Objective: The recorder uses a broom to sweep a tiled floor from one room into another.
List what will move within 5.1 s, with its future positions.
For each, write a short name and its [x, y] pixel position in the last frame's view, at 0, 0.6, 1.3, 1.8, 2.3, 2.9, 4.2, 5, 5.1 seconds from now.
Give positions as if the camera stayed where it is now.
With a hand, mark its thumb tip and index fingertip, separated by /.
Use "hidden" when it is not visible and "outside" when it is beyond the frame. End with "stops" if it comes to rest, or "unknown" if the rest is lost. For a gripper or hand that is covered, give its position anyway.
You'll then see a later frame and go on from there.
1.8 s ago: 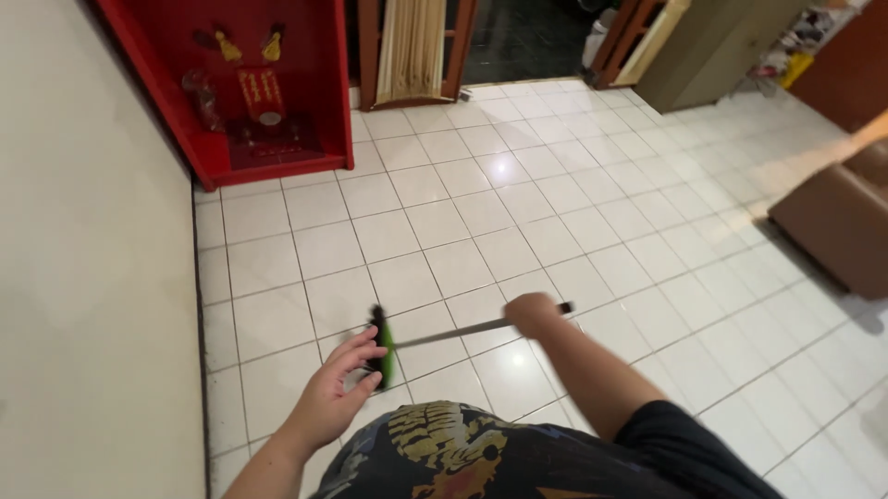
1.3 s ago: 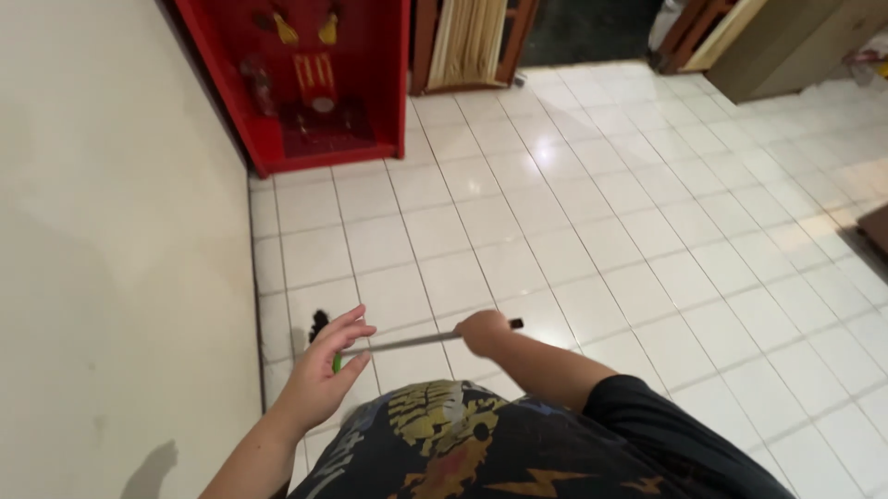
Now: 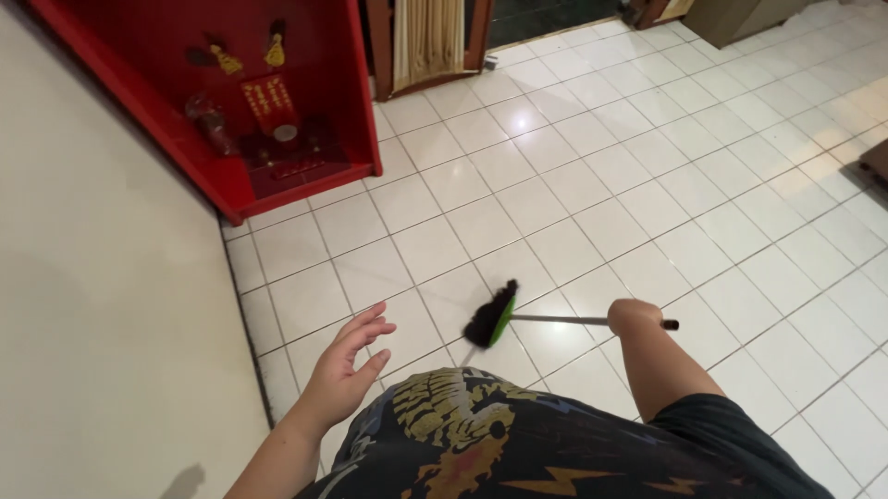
green broom with black bristles and gray handle: [558, 319] [480, 257] [402, 258] [534, 251] [619, 225] [493, 155] [589, 170] [508, 135] [510, 135]
left hand: [386, 353]/[394, 329] [430, 274]/[438, 257] [281, 206]/[294, 190] [360, 169]/[372, 156] [472, 141]/[484, 130] [449, 72]/[463, 66] [530, 82]/[545, 79] [479, 30]/[491, 27] [476, 19]/[488, 15]
right hand: [620, 326]/[623, 327] [548, 274]/[537, 273] [461, 270]/[463, 271] [590, 266]/[593, 271] [654, 245]/[657, 248] [536, 190]/[526, 185] [633, 189]/[631, 195] [541, 158]/[534, 159] [544, 156]/[541, 160]

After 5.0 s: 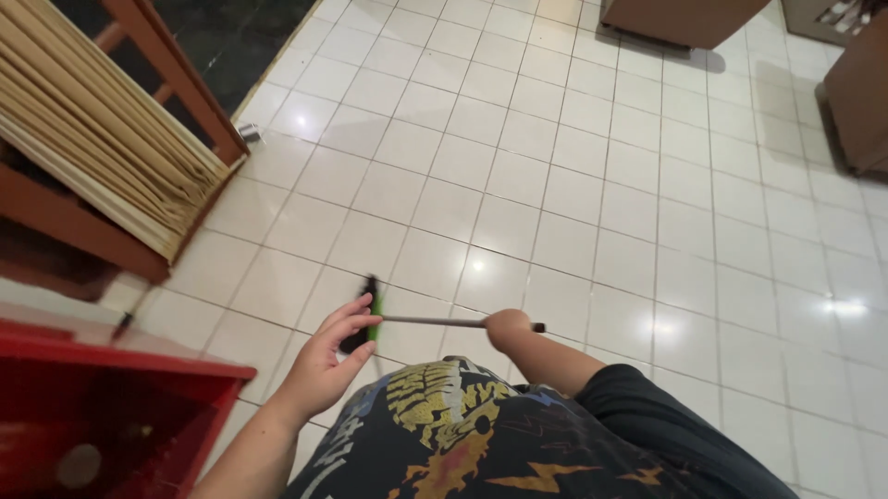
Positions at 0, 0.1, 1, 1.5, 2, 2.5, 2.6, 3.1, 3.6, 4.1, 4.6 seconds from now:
green broom with black bristles and gray handle: [433, 322] [434, 318] [533, 245] [387, 232] [321, 234] [448, 208] [472, 198] [451, 145] [298, 154] [278, 177] [399, 162]
left hand: [371, 349]/[380, 324] [347, 330]/[356, 306] [410, 244]/[420, 223] [352, 227]/[357, 208] [207, 204]/[213, 185] [268, 154]/[280, 138] [284, 149]/[294, 132] [336, 146]/[342, 129] [264, 133]/[270, 119] [175, 99]/[187, 87] [213, 77]/[227, 65]
right hand: [499, 330]/[484, 326] [500, 326]/[493, 324] [601, 241]/[600, 244] [457, 221]/[450, 226] [381, 225]/[378, 228] [497, 197]/[506, 202] [520, 182]/[524, 187] [496, 130]/[500, 131] [371, 141]/[354, 148] [330, 175]/[331, 177] [443, 155]/[450, 159]

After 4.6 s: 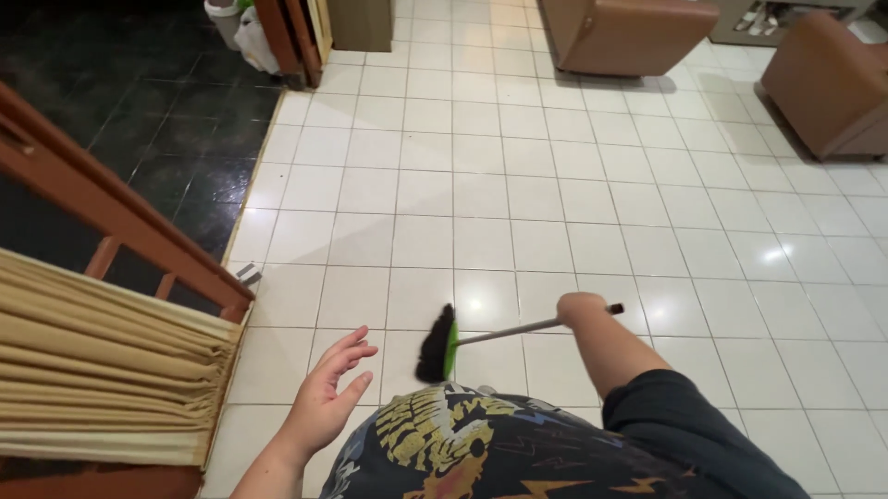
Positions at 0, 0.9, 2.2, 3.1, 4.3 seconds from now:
green broom with black bristles and gray handle: [511, 331] [452, 277] [389, 192] [299, 132] outside
left hand: [368, 377]/[376, 350] [453, 291]/[453, 270] [333, 157]/[335, 143] [232, 97]/[233, 86] outside
right hand: [567, 317]/[571, 317] [521, 263]/[506, 268] [430, 159]/[413, 165] [321, 130]/[321, 135] outside

